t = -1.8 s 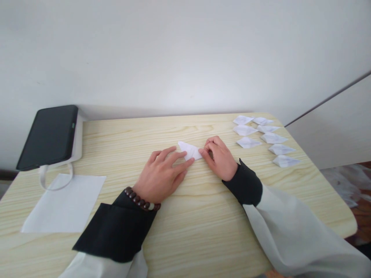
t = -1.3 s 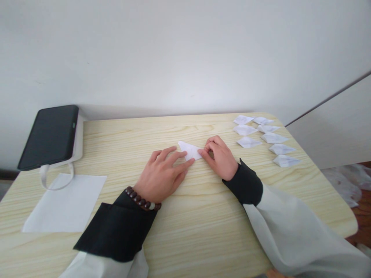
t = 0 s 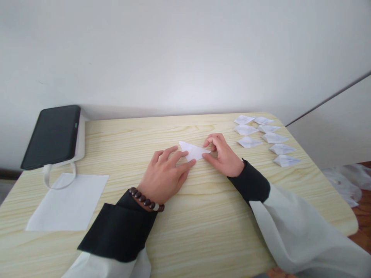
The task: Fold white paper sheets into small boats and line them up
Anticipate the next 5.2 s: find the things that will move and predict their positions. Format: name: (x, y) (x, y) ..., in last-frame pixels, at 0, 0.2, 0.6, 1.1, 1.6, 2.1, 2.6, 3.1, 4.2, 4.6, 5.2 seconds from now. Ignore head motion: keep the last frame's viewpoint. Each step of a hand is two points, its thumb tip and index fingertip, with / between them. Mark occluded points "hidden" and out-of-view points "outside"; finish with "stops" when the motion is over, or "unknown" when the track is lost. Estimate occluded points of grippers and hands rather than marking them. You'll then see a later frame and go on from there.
left hand: (187, 170)/(196, 164) (186, 170)/(196, 164) (187, 170)/(196, 164) (186, 169)/(196, 164) (186, 169)/(195, 164) (186, 169)/(196, 163) (186, 169)/(195, 164) (186, 169)/(195, 163) (186, 166)/(193, 162) (186, 164)/(190, 154) (186, 164)/(191, 155)
right hand: (205, 155)/(205, 148) (211, 154)/(207, 146) (201, 157)/(202, 148) (206, 152)/(207, 145) (209, 153)/(205, 145) (199, 157)/(200, 148) (198, 156)/(200, 147) (198, 155)/(199, 145) (195, 160)/(194, 147) stops

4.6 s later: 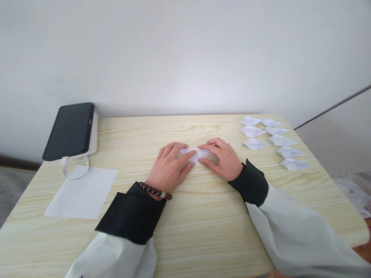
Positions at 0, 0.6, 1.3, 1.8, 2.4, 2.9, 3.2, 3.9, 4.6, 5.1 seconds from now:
left hand: (192, 162)/(196, 153) (192, 162)/(196, 154) (189, 159)/(190, 149) (189, 159)/(191, 151) (189, 161)/(193, 157) (184, 159)/(182, 159) (185, 155)/(182, 147) (196, 158)/(187, 143) (194, 156)/(191, 154) (196, 158)/(190, 146)
right hand: (200, 160)/(199, 148) (200, 160)/(199, 148) (202, 157)/(197, 151) (201, 158)/(198, 154) (206, 160)/(197, 158) (211, 160)/(206, 158) (203, 156)/(204, 153) (205, 154)/(201, 154) (198, 157)/(198, 155) (199, 158)/(200, 147)

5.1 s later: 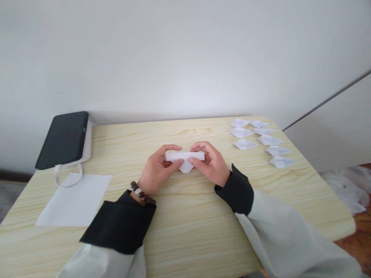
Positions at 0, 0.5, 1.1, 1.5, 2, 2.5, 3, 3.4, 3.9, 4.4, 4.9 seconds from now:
left hand: (187, 160)/(181, 150) (185, 159)/(182, 157) (179, 163)/(182, 163) (177, 160)/(181, 159) (176, 160)/(179, 159) (177, 160)/(178, 158) (175, 159)/(178, 156) (174, 159)/(177, 155) (173, 158)/(175, 155) (173, 157)/(179, 156) (178, 160)/(178, 158)
right hand: (190, 160)/(192, 150) (188, 160)/(189, 158) (193, 161)/(190, 163) (195, 156)/(192, 155) (194, 158)/(192, 157) (194, 157)/(189, 155) (192, 162)/(182, 165) (211, 160)/(197, 165) (215, 159)/(203, 164) (195, 160)/(192, 154) (189, 162)/(187, 156)

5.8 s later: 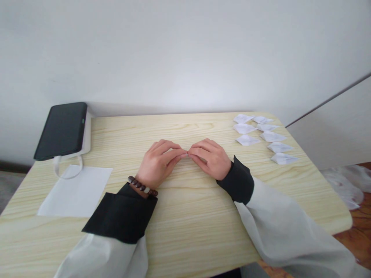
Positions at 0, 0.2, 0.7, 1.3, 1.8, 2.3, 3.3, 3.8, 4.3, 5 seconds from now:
folded white paper boat: (186, 154) (186, 153) (196, 143) (189, 153) (186, 153) (185, 151) (175, 158) (176, 152) (180, 151) (175, 159)
left hand: (184, 156)/(187, 154) (184, 152)/(184, 152) (164, 141)/(166, 149) (180, 153)/(184, 150) (183, 155)/(183, 151) (181, 155)/(185, 153) (184, 155)/(187, 155) (177, 155)/(188, 150) (172, 155)/(184, 147) (189, 157)/(190, 156)
right hand: (190, 156)/(187, 157) (190, 154)/(188, 155) (204, 143)/(203, 147) (198, 148)/(195, 151) (192, 156)/(193, 153) (197, 153)/(194, 153) (194, 156)/(191, 154) (197, 150)/(194, 152) (197, 152)/(191, 153) (196, 155)/(192, 155)

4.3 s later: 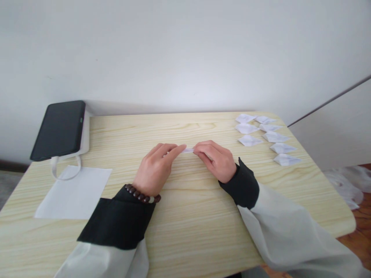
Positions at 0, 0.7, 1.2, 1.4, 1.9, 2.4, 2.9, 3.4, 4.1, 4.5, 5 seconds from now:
folded white paper boat: (181, 151) (176, 160) (172, 174) (172, 174) (175, 166) (174, 166) (180, 158) (196, 151) (200, 158) stops
left hand: (173, 155)/(185, 147) (190, 159)/(191, 157) (190, 161)/(189, 168) (190, 162)/(189, 166) (192, 164)/(193, 166) (190, 164)/(190, 167) (189, 162)/(187, 148) (185, 157)/(180, 151) (186, 158)/(182, 159) (187, 158)/(187, 156) (185, 159)/(185, 160)
right hand: (198, 153)/(193, 155) (198, 156)/(193, 156) (198, 164)/(191, 166) (196, 167)/(192, 167) (198, 164)/(196, 168) (197, 167)/(195, 171) (200, 158)/(201, 164) (201, 154)/(203, 152) (196, 162)/(195, 160) (195, 162)/(194, 161) (196, 162)/(193, 163)

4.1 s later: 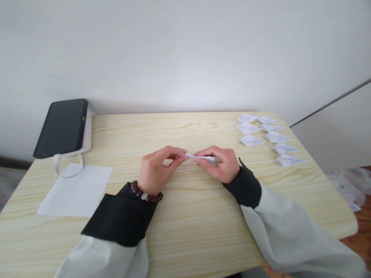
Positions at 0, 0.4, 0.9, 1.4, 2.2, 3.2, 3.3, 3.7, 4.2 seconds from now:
folded white paper boat: (202, 158) (203, 159) (201, 159) (204, 157) (205, 157) (197, 155) (197, 154) (194, 158) (188, 157)
left hand: (188, 157)/(184, 158) (188, 157)/(188, 155) (186, 158)/(187, 159) (188, 157)/(185, 157) (188, 157)/(189, 163) (183, 151)/(180, 155) (183, 149)/(180, 150) (190, 159)/(190, 149) (189, 157)/(187, 149)
right hand: (197, 161)/(197, 160) (197, 162)/(196, 160) (197, 161)/(194, 163) (196, 159)/(197, 160) (196, 159)/(197, 159) (198, 155)/(196, 158) (198, 153)/(198, 156) (195, 156)/(198, 150) (190, 164)/(192, 158)

